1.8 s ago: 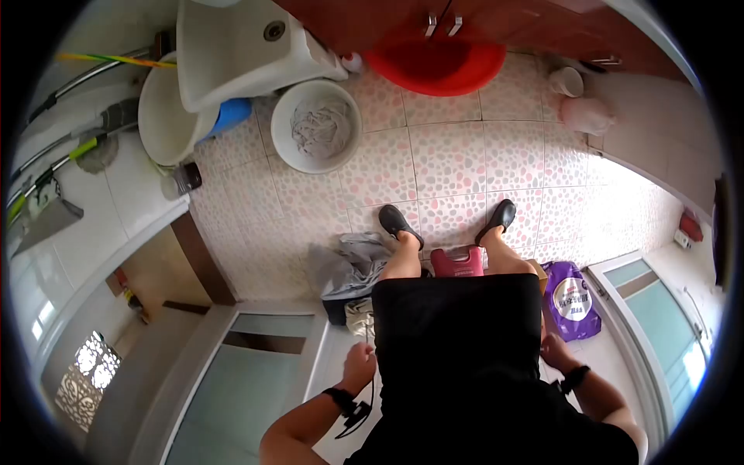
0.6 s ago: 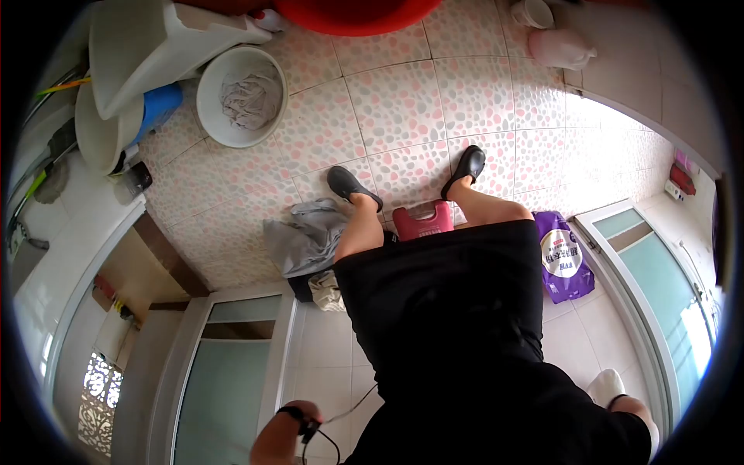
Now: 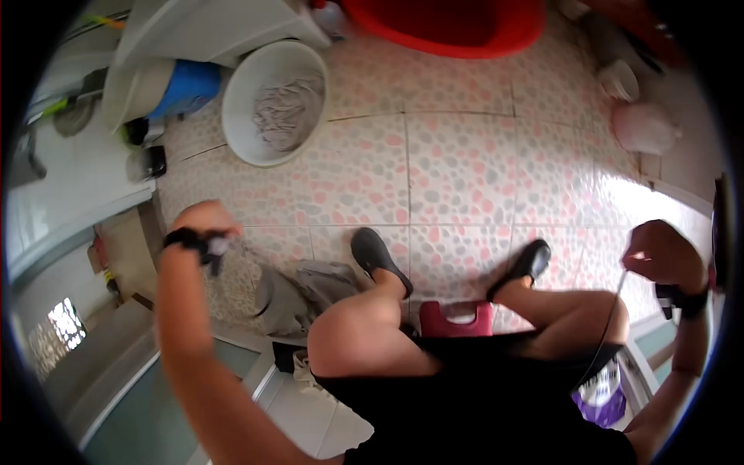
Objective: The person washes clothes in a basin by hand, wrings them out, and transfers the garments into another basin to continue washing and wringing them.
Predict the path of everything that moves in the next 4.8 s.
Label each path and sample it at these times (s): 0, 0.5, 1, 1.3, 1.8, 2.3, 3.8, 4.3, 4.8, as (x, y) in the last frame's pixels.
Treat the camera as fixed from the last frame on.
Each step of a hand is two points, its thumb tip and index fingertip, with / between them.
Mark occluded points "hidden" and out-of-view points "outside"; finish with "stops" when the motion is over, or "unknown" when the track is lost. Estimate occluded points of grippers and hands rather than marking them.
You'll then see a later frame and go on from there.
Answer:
white round plastic basin: (276, 103) (279, 102) (297, 115) (402, 163) (460, 197) (432, 151) stops
white T-shirt with colorful print: (287, 114) (287, 114) (287, 114) (287, 114) (457, 186) (444, 189) (430, 142) (427, 136) (432, 142)
left hand: (236, 224)/(226, 234) (264, 155)/(271, 163) (271, 165)/(275, 163) (341, 183)/(345, 178) (415, 180)/(399, 150) (424, 160)/(429, 176) (392, 126)/(412, 124) (408, 132)/(423, 135) (415, 143)/(431, 146)
right hand: (631, 263)/(632, 263) (564, 282)/(564, 279) (544, 266)/(547, 265) (539, 266)/(545, 266) (498, 192)/(491, 172) (441, 180)/(449, 160) (420, 162)/(425, 157) (428, 129)/(429, 137) (435, 139)/(439, 138)

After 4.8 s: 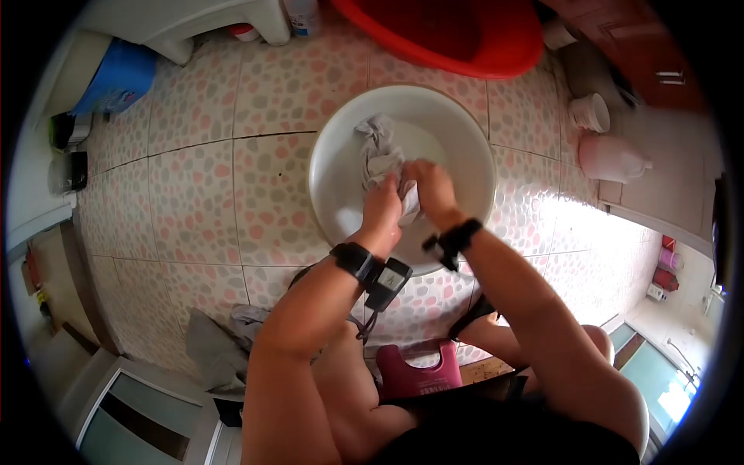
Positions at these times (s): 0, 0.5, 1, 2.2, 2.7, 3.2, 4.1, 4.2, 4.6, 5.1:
white T-shirt with colorful print: (389, 166) (398, 167) (427, 182) (396, 180) (398, 181) (379, 182) (386, 182) (394, 186) (390, 175) (394, 189)
left hand: (383, 170)/(399, 174) (372, 159)/(352, 150) (362, 208)/(348, 162) (362, 153)/(382, 156) (357, 170)/(340, 174) (361, 165)/(379, 161) (366, 155)/(383, 158) (372, 163)/(382, 162) (362, 170)/(360, 173) (370, 169)/(385, 166)
right hand: (409, 167)/(412, 165) (449, 162)/(451, 157) (502, 135)/(502, 120) (382, 185)/(384, 180) (422, 162)/(439, 128) (378, 179)/(377, 174) (372, 185)/(376, 161) (382, 162)/(390, 150) (404, 157)/(417, 137) (379, 169)/(382, 156)

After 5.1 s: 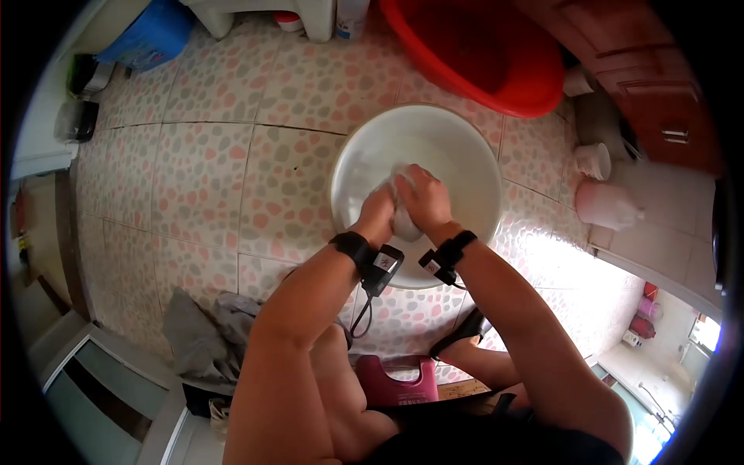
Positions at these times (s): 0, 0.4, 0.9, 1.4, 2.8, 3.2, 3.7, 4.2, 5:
white T-shirt with colorful print: (402, 203) (399, 184) (409, 186) (419, 196) (450, 199) (421, 199) (452, 171) (520, 143) (480, 171)
left hand: (387, 179)/(402, 180) (390, 192)/(374, 186) (393, 172)/(396, 166) (400, 204)/(404, 192) (414, 218)/(418, 191) (379, 157)/(384, 156) (378, 137)/(369, 123) (393, 33)/(410, 22) (392, 60)/(401, 58)
right hand: (399, 181)/(403, 170) (422, 182)/(435, 167) (427, 173)/(429, 158) (449, 190)/(454, 177) (516, 173)/(498, 169) (478, 217)/(471, 222) (552, 158)/(551, 137) (627, 155)/(634, 148) (566, 168)/(557, 168)

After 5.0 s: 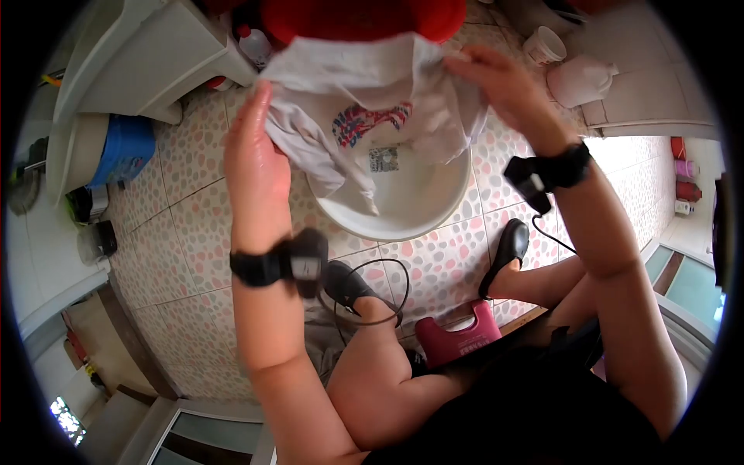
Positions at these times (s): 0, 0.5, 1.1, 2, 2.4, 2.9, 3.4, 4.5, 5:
white T-shirt with colorful print: (370, 110) (366, 117) (357, 115) (377, 156) (364, 153) (365, 156) (386, 149) (383, 151) (388, 174)
left hand: (252, 87)/(268, 77) (275, 99)/(291, 94) (264, 95)/(283, 84) (362, 143)/(402, 144) (372, 137)/(381, 136) (370, 135)/(379, 133) (384, 155)/(398, 158) (353, 131)/(381, 120) (357, 136)/(377, 135)
right hand: (453, 60)/(451, 65) (441, 59)/(435, 62) (441, 52)/(423, 55) (391, 151)/(395, 144) (377, 118)/(389, 118) (391, 149)/(393, 151) (401, 153)/(402, 118) (389, 134)/(384, 119) (375, 177)/(379, 173)

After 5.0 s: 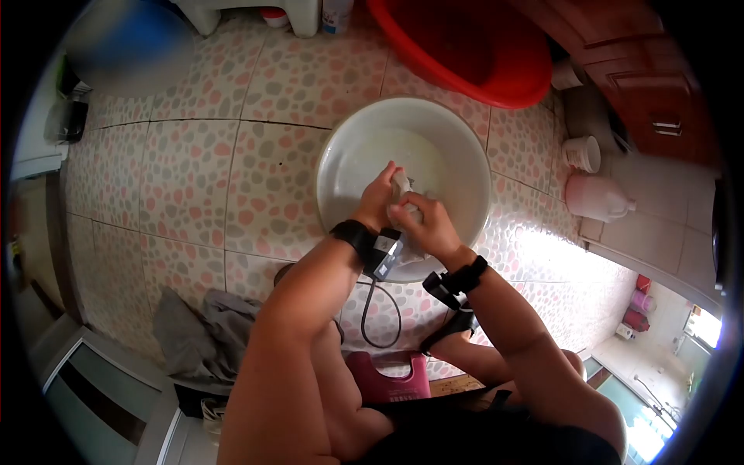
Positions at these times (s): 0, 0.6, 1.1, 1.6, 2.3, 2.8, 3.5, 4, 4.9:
white T-shirt with colorful print: (407, 212) (408, 203) (407, 202) (400, 187) (409, 171) (389, 194) (405, 174) (400, 154) (432, 141)
left hand: (395, 156)/(412, 164) (382, 158)/(392, 174) (384, 180)/(392, 179) (353, 167)/(355, 163) (405, 163)/(407, 169) (371, 150)/(393, 163) (348, 142)/(342, 138) (296, 124)/(299, 117) (324, 90)/(326, 82)
right hand: (396, 210)/(399, 207) (413, 178)/(411, 174) (402, 168)/(408, 164) (446, 148)/(439, 145) (416, 145)/(424, 141) (390, 177)/(391, 186) (476, 156)/(466, 147) (485, 164)/(475, 148) (526, 146)/(515, 135)

